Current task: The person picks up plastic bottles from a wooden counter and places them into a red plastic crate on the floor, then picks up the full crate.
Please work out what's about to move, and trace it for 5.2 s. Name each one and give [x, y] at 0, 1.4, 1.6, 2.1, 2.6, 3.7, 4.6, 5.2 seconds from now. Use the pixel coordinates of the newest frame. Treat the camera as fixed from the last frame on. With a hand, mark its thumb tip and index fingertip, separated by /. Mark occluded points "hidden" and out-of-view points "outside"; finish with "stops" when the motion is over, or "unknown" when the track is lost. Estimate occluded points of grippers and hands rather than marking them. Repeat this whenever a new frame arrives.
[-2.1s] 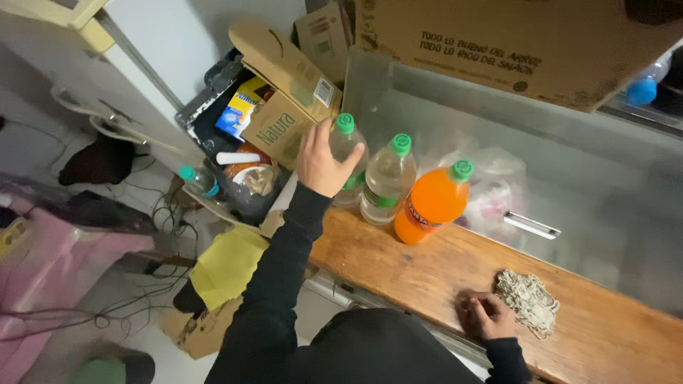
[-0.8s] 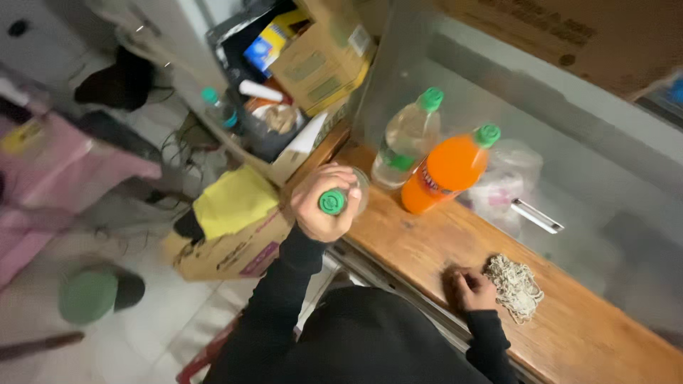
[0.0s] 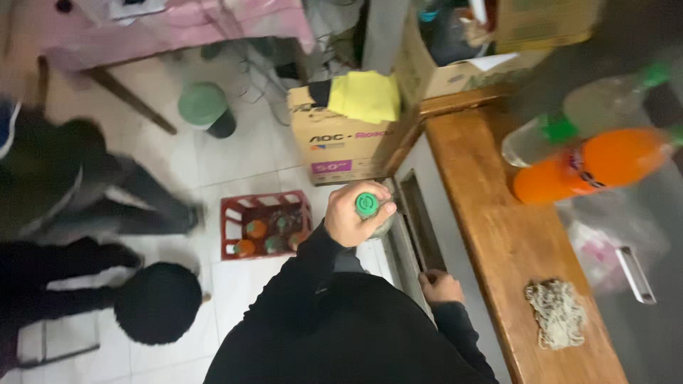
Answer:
clear plastic bottle with green cap: [370, 211] [160, 215] [174, 201] [248, 197] [273, 204] [292, 210] [278, 209] [278, 209]
left hand: [394, 202]/[383, 200] [185, 210]/[179, 212] [201, 197]/[193, 202] [269, 202]/[259, 197] [291, 205]/[284, 201] [302, 212]/[298, 207] [278, 259]/[279, 252] [227, 245]/[227, 217]
right hand: [420, 276]/[424, 277] [315, 275]/[332, 280] [327, 267]/[343, 272] [340, 255]/[345, 256] [343, 241]/[356, 240] [338, 244]/[348, 245] [334, 264]/[343, 265] [327, 294]/[331, 302]

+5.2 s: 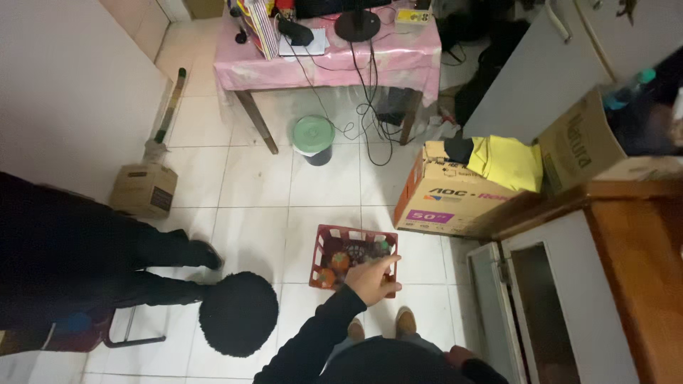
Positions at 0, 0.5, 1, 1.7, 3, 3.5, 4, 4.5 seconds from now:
left hand: [401, 286]/[399, 258] [431, 301]/[435, 275] [607, 332]/[593, 295] outside outside outside outside outside
right hand: [442, 354]/[447, 364] [449, 378]/outside outside outside outside outside outside outside

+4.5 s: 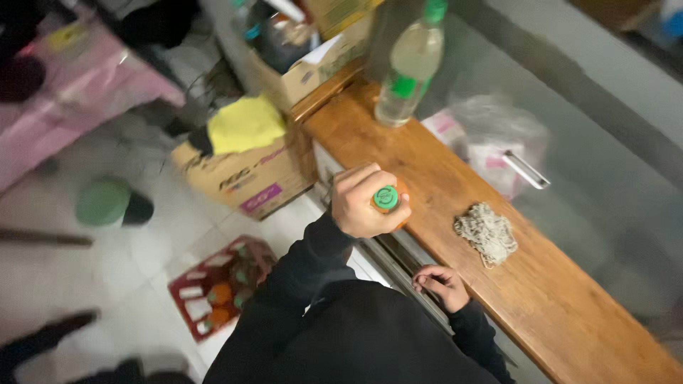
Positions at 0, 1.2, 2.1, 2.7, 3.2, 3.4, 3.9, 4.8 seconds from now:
orange soda bottle with green cap: [390, 205] [130, 353] [103, 331] [151, 298] [182, 289] [189, 286] [199, 288] [191, 291]
left hand: [400, 190]/[390, 192] [103, 357]/[87, 370] [91, 330]/[78, 331] [149, 296]/[140, 295] [186, 288]/[176, 281] [191, 283]/[181, 276] [195, 287]/[194, 285] [203, 338]/[205, 331]
right hand: [419, 277]/[415, 283] [285, 327]/[293, 311] [278, 303]/[287, 289] [264, 283]/[287, 255] [281, 273]/[295, 250] [279, 272]/[292, 248] [278, 271]/[291, 247] [298, 300]/[306, 291]

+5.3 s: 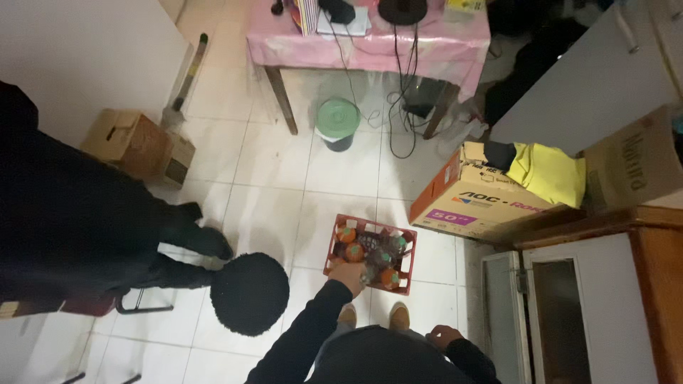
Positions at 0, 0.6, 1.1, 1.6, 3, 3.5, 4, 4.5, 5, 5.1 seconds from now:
clear plastic bottle with green cap: hidden outside outside outside outside outside outside outside outside [652, 305]
left hand: [363, 282]/[363, 280] [382, 326]/[385, 314] [456, 351]/[460, 344] outside outside outside outside outside outside outside
right hand: [423, 334]/[429, 337] [427, 369]/[429, 372] outside outside outside outside outside outside outside outside

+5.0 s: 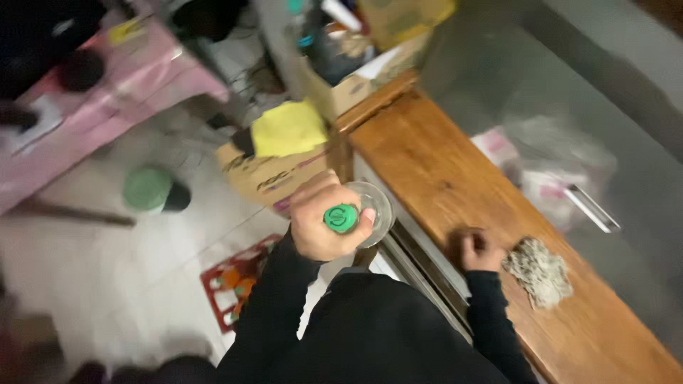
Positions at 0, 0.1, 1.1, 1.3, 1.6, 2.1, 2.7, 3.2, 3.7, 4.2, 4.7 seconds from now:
clear plastic bottle with green cap: [360, 214] [332, 246] [173, 362] [129, 365] [104, 356] [163, 304] [222, 274] [235, 273] [237, 271] [253, 269] [257, 268]
left hand: [370, 208]/[357, 212] [341, 243]/[327, 248] [152, 364]/[143, 372] [109, 365]/[98, 373] [78, 354]/[78, 360] [155, 299]/[146, 303] [223, 267]/[217, 273] [234, 264]/[231, 269] [237, 263]/[234, 267] [257, 263]/[252, 265] [262, 266]/[256, 263]
right hand: [469, 234]/[470, 232] [474, 230]/[477, 228] [425, 237]/[436, 230] [360, 288]/[364, 283] [324, 336]/[337, 331] [330, 322]/[341, 318] [316, 303]/[322, 303] [312, 302]/[318, 300] [312, 296]/[317, 295] [311, 296]/[316, 296] [312, 290]/[313, 286]

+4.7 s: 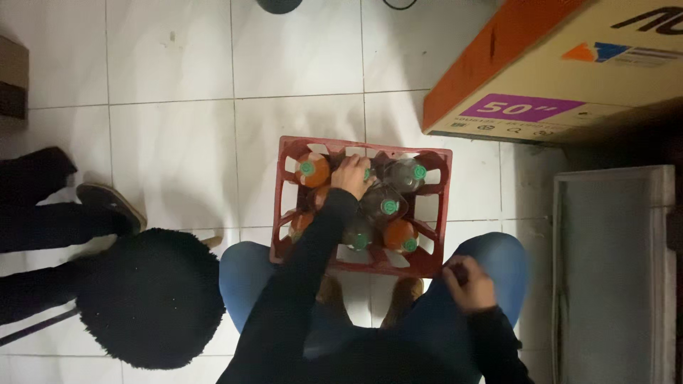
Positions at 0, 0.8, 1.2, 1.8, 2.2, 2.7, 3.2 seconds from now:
clear plastic bottle with green cap: [406, 175] [406, 175] [407, 176] [415, 186] [498, 200] outside hidden
orange soda bottle with green cap: [314, 171] [314, 171] [312, 172] [310, 188] [303, 206] [382, 370] hidden
clear plastic bottle with green cap: [361, 174] [356, 174] [357, 175] [361, 189] [396, 201] outside outside
red plastic crate: [362, 206] [362, 208] [363, 209] [372, 225] [426, 288] hidden hidden
left hand: [373, 177]/[366, 166] [294, 179]/[281, 182] [294, 193]/[286, 196] [290, 214]/[282, 217] [269, 252]/[258, 254] outside unknown
right hand: [447, 273]/[448, 264] [430, 200]/[434, 208] [429, 199]/[437, 207] [445, 214]/[455, 222] [564, 271]/[582, 280] outside outside

